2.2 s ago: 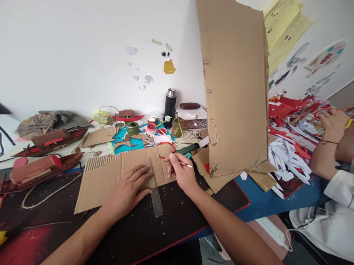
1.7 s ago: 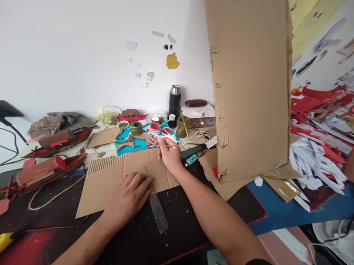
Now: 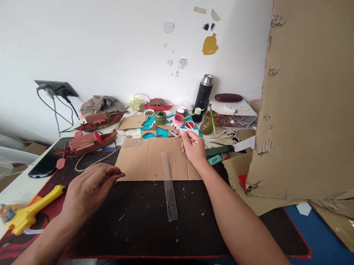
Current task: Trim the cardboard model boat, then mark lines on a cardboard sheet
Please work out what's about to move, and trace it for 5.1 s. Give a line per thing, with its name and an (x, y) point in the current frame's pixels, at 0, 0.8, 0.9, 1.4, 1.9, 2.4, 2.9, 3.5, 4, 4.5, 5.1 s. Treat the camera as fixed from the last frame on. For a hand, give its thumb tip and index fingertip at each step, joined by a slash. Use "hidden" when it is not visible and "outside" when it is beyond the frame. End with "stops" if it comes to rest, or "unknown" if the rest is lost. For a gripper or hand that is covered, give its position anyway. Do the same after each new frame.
clear plastic ruler: (169, 185) (169, 185) (169, 185) (169, 185) (169, 185) (170, 196) (146, 205) (142, 204) (103, 176) (114, 176) (120, 181)
left hand: (118, 171)/(120, 174) (114, 166)/(107, 170) (118, 169)/(112, 173) (138, 179)/(136, 181) (157, 182)/(170, 173) (161, 196)/(171, 187) (133, 210)/(151, 198) (133, 205)/(146, 200) (113, 172)/(108, 172) (119, 172)/(116, 168) (123, 176)/(120, 170)

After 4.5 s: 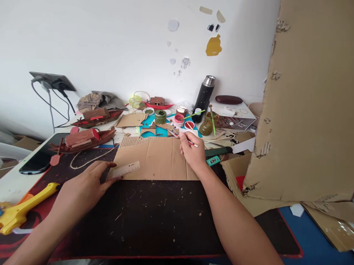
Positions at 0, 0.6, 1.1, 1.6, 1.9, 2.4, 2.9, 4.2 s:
clear plastic ruler: (112, 174) (118, 180) (81, 160) (92, 164) (105, 182) (98, 183) (100, 183) hidden
left hand: (117, 170)/(114, 166) (121, 175)/(118, 168) (93, 162)/(88, 151) (94, 170)/(99, 168) (105, 178)/(115, 172) (107, 178)/(109, 178) (106, 177)/(110, 176) unknown

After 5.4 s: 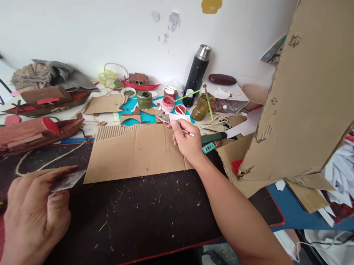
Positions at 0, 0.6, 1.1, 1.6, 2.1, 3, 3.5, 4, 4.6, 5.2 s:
flat brown cardboard sheet: (141, 151) (141, 151) (141, 151) (141, 151) (141, 151) (146, 153) (145, 144) (141, 136) (139, 165) (143, 162)
clear plastic ruler: (55, 186) (60, 183) (75, 183) (76, 185) (77, 185) (68, 181) (78, 178) (90, 157) (77, 157) (94, 145)
red and black pencil: (181, 130) (182, 130) (184, 128) (185, 124) (175, 126) (177, 126) (180, 123) (183, 122) (181, 124) (172, 133)
left hand: (62, 189)/(76, 169) (80, 179)/(81, 165) (103, 184)/(94, 168) (107, 184)/(97, 173) (109, 183)/(99, 172) (96, 175)/(82, 161) (90, 170)/(81, 161) (114, 150)/(110, 155) (105, 149)/(93, 158) (111, 145)/(108, 145)
right hand: (172, 119)/(168, 130) (172, 120)/(168, 129) (175, 118)/(172, 129) (176, 117)/(173, 127) (166, 127)/(164, 123) (172, 122)/(169, 124) (172, 121)/(170, 123) (175, 118)/(171, 121) (174, 118)/(170, 122) (159, 129)/(159, 136)

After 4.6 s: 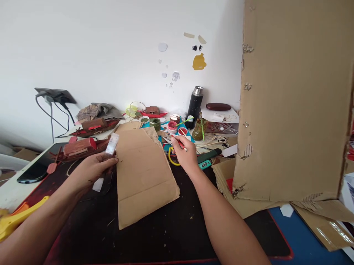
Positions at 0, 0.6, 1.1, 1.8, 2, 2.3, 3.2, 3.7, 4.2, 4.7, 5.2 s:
clear plastic ruler: (106, 163) (116, 156) (102, 171) (105, 190) (104, 192) (101, 197) (99, 196) (98, 198) (96, 198) (104, 195) (106, 194)
red and black pencil: (178, 142) (171, 149) stops
left hand: (123, 159)/(114, 165) (127, 157)/(125, 157) (109, 169)/(112, 158) (113, 186)/(119, 181) (112, 187)/(118, 184) (117, 187)/(115, 188) (109, 185)/(117, 184) (112, 186)/(113, 187) (112, 186)/(108, 197) (121, 184)/(125, 176) (121, 184)/(124, 175)
right hand: (172, 137)/(170, 141) (160, 145)/(161, 151) (162, 145)/(162, 150) (160, 148)/(161, 153) (160, 148)/(161, 153) (161, 148)/(162, 153) (161, 148)/(162, 154) (161, 148)/(162, 155) (163, 147)/(163, 154) (166, 149)/(165, 151) (165, 150)/(164, 151)

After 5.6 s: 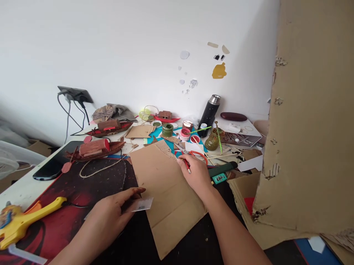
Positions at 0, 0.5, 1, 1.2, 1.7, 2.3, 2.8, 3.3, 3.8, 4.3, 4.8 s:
flat brown cardboard sheet: (169, 193) (170, 192) (173, 198) (172, 200) (172, 200) (172, 200) (172, 200) (172, 200) (170, 200) (166, 203) (161, 205)
clear plastic ruler: (120, 209) (124, 207) (123, 214) (123, 214) (126, 203) (133, 179) (164, 143) (167, 142) (165, 144) (163, 146) (165, 153)
red and black pencil: (185, 163) (186, 162) (188, 161) (188, 160) (186, 162) (175, 174) (197, 159) (199, 158) (197, 159) (194, 157) (192, 158)
left hand: (137, 199)/(144, 190) (138, 200)/(146, 194) (136, 207)/(146, 204) (136, 208)/(146, 208) (140, 194)/(147, 190) (151, 172)/(152, 170) (157, 197)/(166, 188) (161, 220)/(173, 199) (158, 226)/(173, 204) (152, 233)/(167, 208) (145, 238)/(163, 213)
right hand: (179, 159)/(177, 159) (180, 158)/(179, 159) (180, 157)/(181, 166) (182, 157)/(182, 164) (179, 159)/(176, 162) (163, 174)/(163, 176) (184, 151)/(184, 161) (186, 150)/(188, 158) (186, 149)/(186, 159) (184, 150)/(185, 161) (183, 150)/(184, 161)

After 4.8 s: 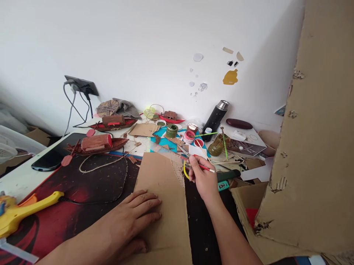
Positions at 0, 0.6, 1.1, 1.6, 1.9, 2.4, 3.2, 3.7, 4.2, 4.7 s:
clear plastic ruler: (170, 155) (166, 157) (159, 168) (158, 168) (158, 168) (158, 166) stops
red and black pencil: (199, 163) (195, 164) (193, 166) (198, 161) (186, 161) (178, 162) (179, 165) stops
left hand: (143, 242)/(163, 218) (151, 243)/(165, 217) (151, 192)/(160, 181) (159, 192)/(161, 178) (159, 188)/(161, 173) (161, 184)/(160, 171) stops
right hand: (190, 154)/(188, 165) (187, 156)/(186, 167) (183, 156)/(184, 169) (190, 155)/(189, 161) (179, 156)/(176, 158) (172, 163)/(170, 159) stops

